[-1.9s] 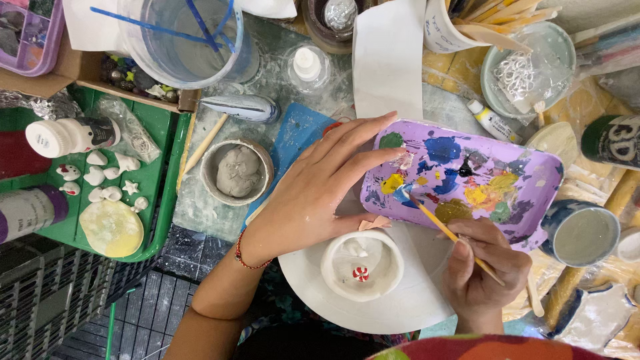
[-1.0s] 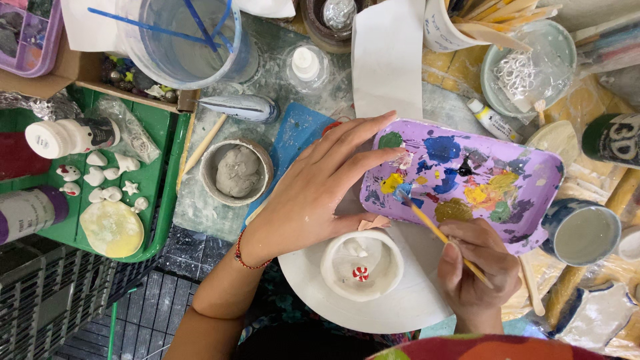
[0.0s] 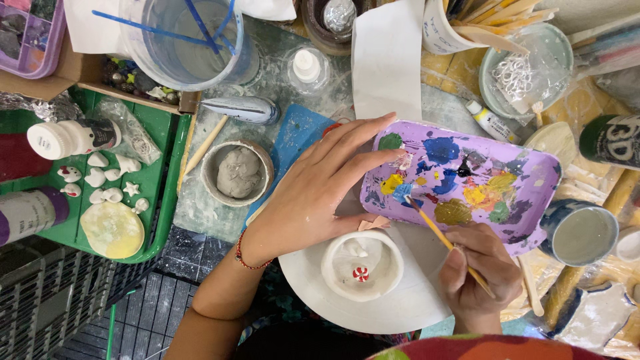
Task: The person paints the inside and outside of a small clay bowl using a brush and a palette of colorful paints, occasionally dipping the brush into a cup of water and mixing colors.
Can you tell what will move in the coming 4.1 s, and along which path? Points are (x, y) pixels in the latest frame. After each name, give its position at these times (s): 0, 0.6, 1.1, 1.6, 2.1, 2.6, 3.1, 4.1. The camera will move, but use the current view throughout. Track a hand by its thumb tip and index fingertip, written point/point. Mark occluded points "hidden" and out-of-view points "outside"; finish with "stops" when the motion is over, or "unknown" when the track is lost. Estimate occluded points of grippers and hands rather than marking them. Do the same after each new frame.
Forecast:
short yellow-handled paintbrush: (450, 247) (445, 241) (445, 250) (446, 250) (460, 221) (458, 213) stops
right hand: (453, 247)/(456, 251) (448, 246)/(453, 245) (448, 247)/(463, 251) (450, 250)/(458, 254) (468, 221)/(482, 225) (465, 222)/(476, 216) (468, 223)/(480, 217) (463, 226)/(475, 217)

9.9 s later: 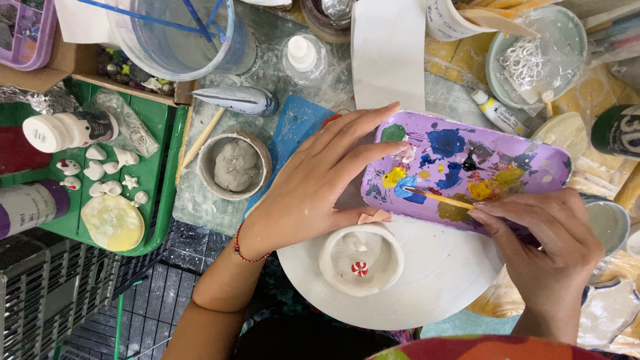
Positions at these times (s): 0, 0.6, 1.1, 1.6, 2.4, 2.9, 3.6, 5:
right hand: (475, 214)/(491, 207) (475, 207)/(492, 204) (472, 208)/(487, 202) (476, 208)/(488, 201) (474, 209)/(486, 203) (472, 209)/(481, 199) (475, 210)/(484, 204) (469, 212)/(480, 200)

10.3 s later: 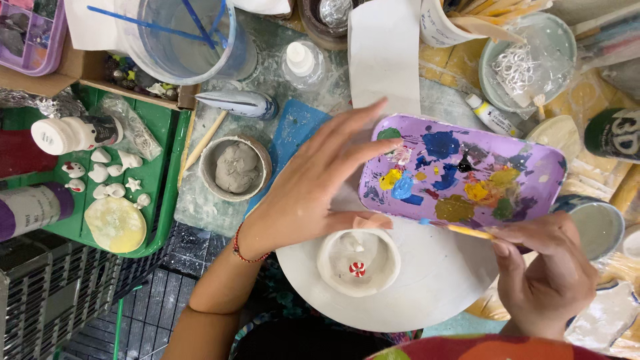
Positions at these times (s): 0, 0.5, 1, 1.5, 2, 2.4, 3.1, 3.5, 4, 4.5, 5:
short yellow-handled paintbrush: (478, 234) (420, 304) (408, 307) (364, 268) (373, 272) (292, 238) (313, 247) (307, 246) (310, 250) (315, 250) (317, 254)
long blue-handled paintbrush: hidden hidden hidden hidden (517, 286) outside (632, 326) (639, 320) (469, 321) (450, 318) (450, 326)
left hand: (389, 233)/(399, 140) outside/(425, 325) (414, 330)/(427, 313) (369, 291)/(385, 276) (375, 293)/(389, 287) (329, 256)/(305, 253) (341, 258)/(328, 256) (333, 255)/(325, 254) (317, 265)/(325, 255) (319, 266)/(328, 255) (313, 268)/(330, 257)
right hand: (497, 230)/(506, 233) (428, 294)/(424, 293) (459, 326)/(468, 328) (474, 277)/(490, 278) (508, 317)/(505, 311) outside outside/(635, 336) outside (507, 349)/(497, 317) (463, 331)/(469, 304) (447, 329)/(454, 300)

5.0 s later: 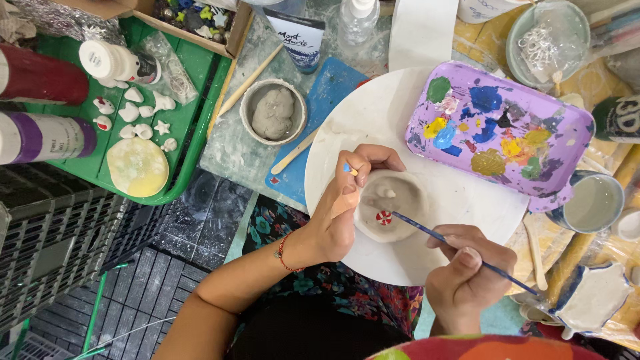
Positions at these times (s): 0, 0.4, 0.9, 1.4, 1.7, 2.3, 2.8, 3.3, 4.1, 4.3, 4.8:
long blue-handled paintbrush: (472, 258) (476, 268) (463, 271) (461, 270) (470, 267) (452, 274) (438, 282) (502, 247) (463, 268) (468, 274) (463, 256)
right hand: (473, 254)/(473, 239) (499, 263)/(494, 252) (488, 281)/(492, 265) (481, 275)/(459, 265) (479, 267)/(477, 250) (464, 273)/(468, 262) (451, 274)/(451, 268) (580, 262)/(537, 252) (472, 261)/(470, 251) (482, 272)/(481, 262) (497, 262)/(490, 249)

